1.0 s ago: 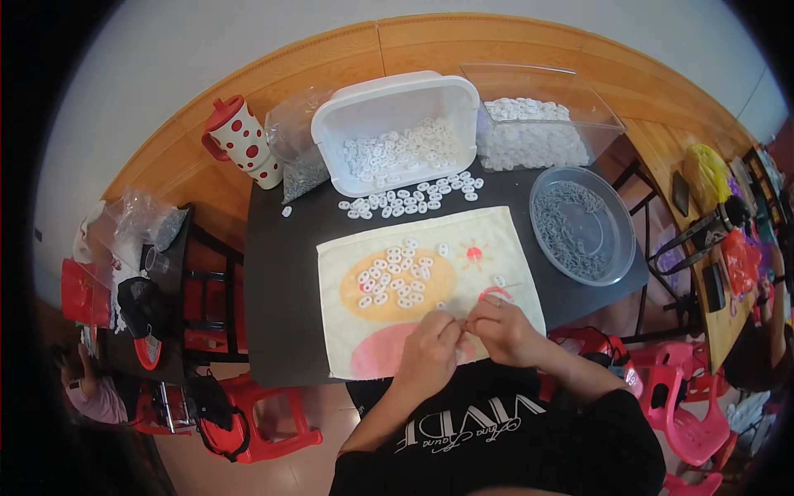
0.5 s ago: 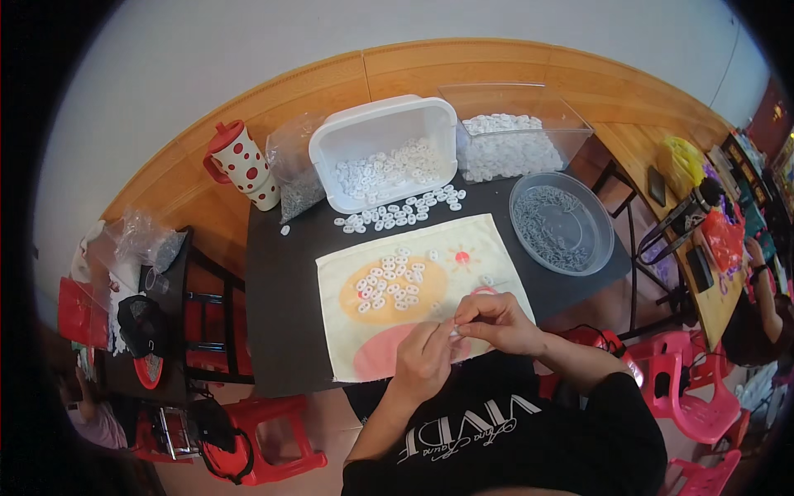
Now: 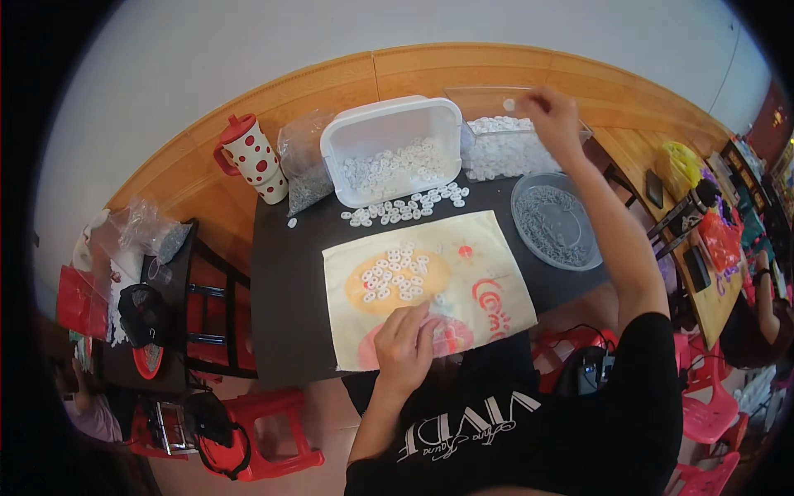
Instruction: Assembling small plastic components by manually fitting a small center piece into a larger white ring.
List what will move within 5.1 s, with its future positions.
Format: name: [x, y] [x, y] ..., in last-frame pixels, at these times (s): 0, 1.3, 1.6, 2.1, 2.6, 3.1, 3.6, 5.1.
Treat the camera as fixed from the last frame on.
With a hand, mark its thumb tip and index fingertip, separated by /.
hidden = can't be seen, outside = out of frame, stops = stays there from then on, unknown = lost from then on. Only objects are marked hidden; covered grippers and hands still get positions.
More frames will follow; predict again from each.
white plastic ring: [439, 299] hidden [459, 298] [446, 301] [443, 298] [440, 299] stops
left hand: [433, 324]/[426, 306] [448, 310]/[443, 284] [451, 308]/[453, 292] [442, 307]/[442, 296] [438, 308]/[437, 291] [444, 326]/[450, 310] [433, 332]/[441, 312] [365, 222]/[376, 209]
right hand: [525, 106]/[524, 104] [471, 294]/[464, 290] [468, 304]/[465, 297] [558, 229]/[550, 223] [556, 224]/[551, 220] [477, 298]/[477, 294] [482, 299]/[479, 295] [483, 294]/[482, 290]

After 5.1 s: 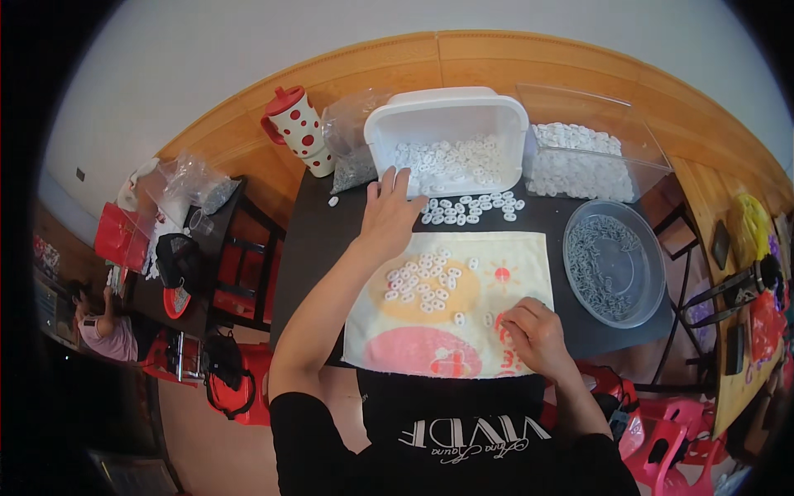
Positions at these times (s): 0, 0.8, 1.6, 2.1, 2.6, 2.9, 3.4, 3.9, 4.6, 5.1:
white plastic ring: hidden hidden hidden [409, 237] [461, 316] [464, 322] [460, 326] [454, 319] [438, 321] [446, 322]
left hand: [408, 216]/[423, 204] [418, 216]/[422, 213] [421, 213]/[420, 213] [431, 242]/[433, 233] [452, 320]/[454, 310] [457, 329]/[460, 312] [456, 331]/[458, 318] [451, 327]/[451, 312] [431, 326]/[432, 318] [437, 325]/[437, 312]
right hand: [509, 324]/[509, 320] [508, 328]/[506, 323] [508, 324]/[508, 321] [507, 326]/[507, 323] [480, 321]/[479, 318] [474, 322]/[473, 321] [471, 324]/[469, 325] [485, 311]/[478, 303] [475, 326]/[467, 311] [478, 325]/[479, 322]

